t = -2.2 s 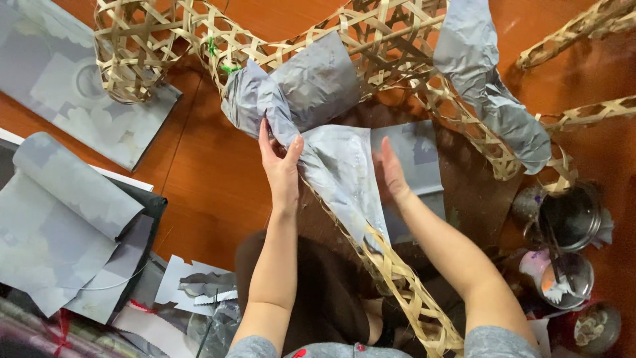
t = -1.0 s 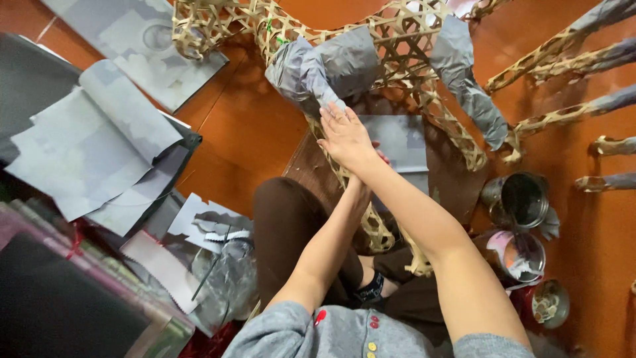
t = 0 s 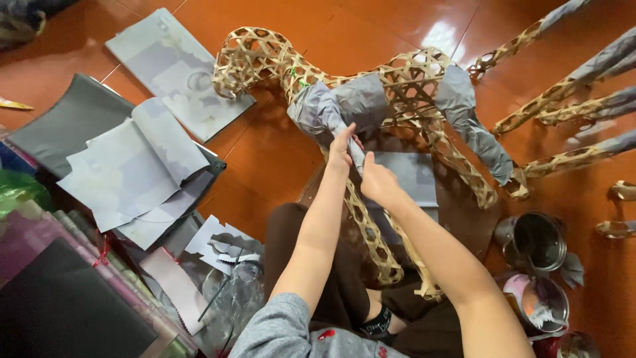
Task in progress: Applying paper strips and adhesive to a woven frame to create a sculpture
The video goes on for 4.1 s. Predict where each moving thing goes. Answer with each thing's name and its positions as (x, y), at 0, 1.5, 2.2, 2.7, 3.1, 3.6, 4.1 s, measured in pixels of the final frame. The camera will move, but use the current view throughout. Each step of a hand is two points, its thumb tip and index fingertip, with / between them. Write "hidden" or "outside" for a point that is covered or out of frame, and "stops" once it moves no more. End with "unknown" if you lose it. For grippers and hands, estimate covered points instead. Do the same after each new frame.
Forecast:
woven bamboo animal frame: (376, 94) (319, 72) (324, 43) (317, 52) stops
grey patterned paper sheet: (354, 149) (471, 57) hidden hidden (345, 129) stops
grey patterned paper sheet: (409, 184) (409, 184) (409, 184) (402, 191) (395, 191) stops
pair of wooden glue sticks: (532, 254) (532, 254) (532, 254) (532, 254) (532, 254) (540, 255) (541, 242)
left hand: (355, 124)/(356, 137) (350, 64)/(346, 31) (389, 96)/(376, 89) (369, 211)/(369, 208) (380, 209)/(362, 207) (372, 217)/(366, 210) (364, 209)/(361, 199)
right hand: (367, 180)/(372, 155) (505, 108)/(476, 93) (359, 193)/(365, 174) (381, 230)/(392, 215) (378, 219)/(379, 226) (526, 270)/(534, 269) (511, 256)/(516, 249)

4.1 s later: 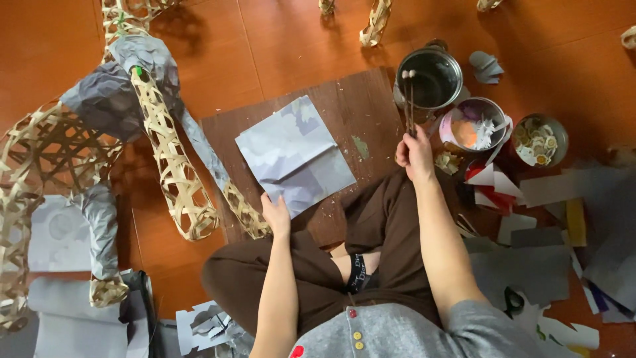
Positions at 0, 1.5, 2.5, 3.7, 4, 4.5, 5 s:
pair of wooden glue sticks: (408, 104) (271, 185) (392, 92) (397, 99) (389, 93) (341, 206) (316, 137)
left hand: (279, 198)/(268, 192) (291, 195)/(290, 194) (291, 195)/(290, 192) (279, 194)/(281, 195) (284, 198)/(285, 198) (294, 197)/(294, 201) (293, 199)/(291, 202)
right hand: (404, 133)/(406, 120) (302, 215)/(289, 195) (394, 135)/(398, 115) (395, 132)/(390, 125) (389, 138)/(383, 126) (346, 228)/(343, 220) (328, 164)/(326, 148)

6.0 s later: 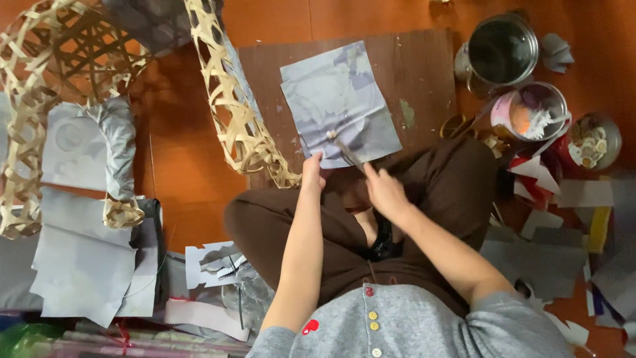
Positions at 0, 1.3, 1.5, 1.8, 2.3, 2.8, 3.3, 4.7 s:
woven bamboo animal frame: (124, 30) (124, 30) (124, 30) (124, 30) (124, 30) (124, 30) (131, 35) (226, 86)
grey patterned paper sheet: (340, 105) (342, 113) (343, 113) (343, 113) (339, 120) (325, 141) (470, 243) (294, 94)
pair of wooden glue sticks: (347, 152) (505, 94) stops
left hand: (322, 151)/(322, 155) (325, 148)/(322, 147) (327, 149)/(324, 148) (329, 149)/(328, 148) (332, 149)/(332, 146) (338, 158)/(341, 158) (191, 120)/(225, 99) (222, 138)/(242, 130)
right hand: (367, 181)/(364, 164) (417, 95)/(423, 81) (414, 80)/(429, 62) (415, 67)/(444, 58) (416, 84)/(447, 71) (350, 183)/(341, 182) (511, 238)/(511, 243) (249, 3)/(268, 8)

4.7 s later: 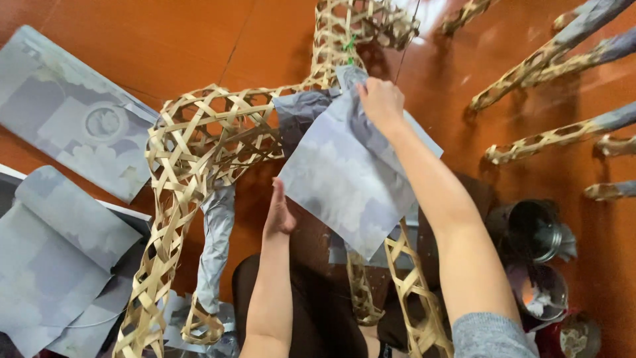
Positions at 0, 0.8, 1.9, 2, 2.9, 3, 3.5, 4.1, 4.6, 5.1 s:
woven bamboo animal frame: (278, 124) (273, 127) (252, 119) (250, 120) (258, 123) (266, 124) (273, 118) (277, 116) (276, 124) (286, 154)
grey patterned paper sheet: (356, 174) (355, 178) (374, 193) (379, 181) (410, 181) (424, 189) (383, 166) (368, 173) (372, 179) (381, 213)
left hand: (268, 182)/(288, 180) (315, 189)/(307, 183) (370, 133)/(343, 98) (368, 133)/(345, 98) (375, 132)/(341, 118) (384, 167)/(353, 162) (342, 180)/(333, 172) (383, 161)/(372, 155) (346, 139)/(376, 161) outside/(161, 338)
right hand: (358, 86)/(370, 96) (346, 118)/(359, 105) (363, 158)/(368, 137) (392, 185)/(373, 182) (409, 164)/(393, 158) (397, 157)/(367, 163) (334, 185)/(354, 173) (379, 243)/(382, 224) (400, 259)/(377, 245) outside/(424, 320)

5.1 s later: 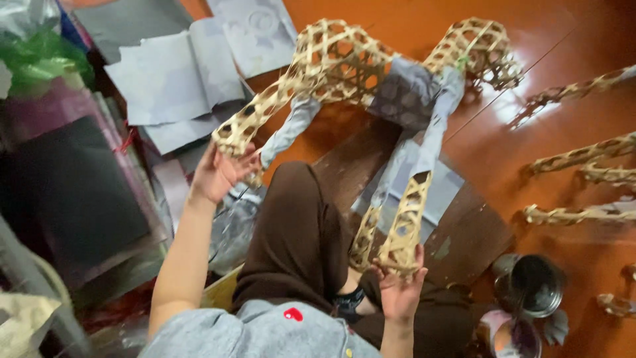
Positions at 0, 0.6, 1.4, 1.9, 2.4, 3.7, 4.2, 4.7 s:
woven bamboo animal frame: (383, 82) (450, 46) (475, 40) stops
grey patterned paper sheet: (422, 191) (422, 191) (422, 191) (417, 194) (410, 189) (401, 188) (404, 188) (404, 193)
pair of wooden glue sticks: (517, 295) (517, 295) (517, 295) (532, 299) (535, 277) (423, 173) (369, 213) (420, 263)
left hand: (215, 138)/(244, 132) (334, 60)/(346, 64) (363, 194)/(362, 190) (366, 204)/(360, 192) (360, 200)/(357, 195) (361, 201)/(364, 188) (369, 203)/(363, 202) (358, 197)/(357, 199)
right hand: (424, 268)/(415, 241) (559, 206)/(569, 198) (400, 231)/(392, 229) (510, 300)/(510, 300) (501, 285)/(503, 279) (407, 210)/(417, 192) (354, 252)/(367, 230) (407, 285)/(411, 280)

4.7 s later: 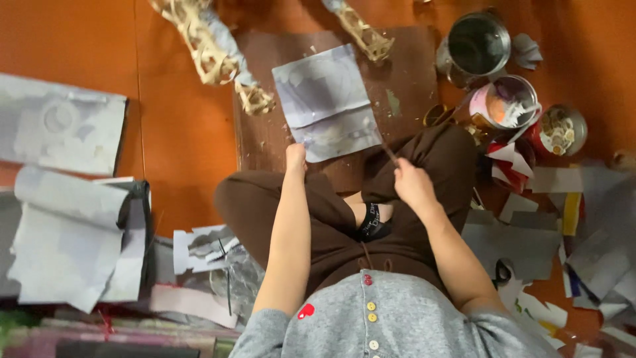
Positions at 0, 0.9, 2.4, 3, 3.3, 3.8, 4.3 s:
pair of wooden glue sticks: (386, 147) (437, 62) (430, 98) (426, 97) hidden hidden hidden
right hand: (396, 171)/(396, 162) (430, 95)/(436, 87) (438, 84)/(461, 67) (433, 83)/(463, 64) (431, 82)/(465, 68) (430, 82)/(462, 70) (429, 80)/(458, 68)

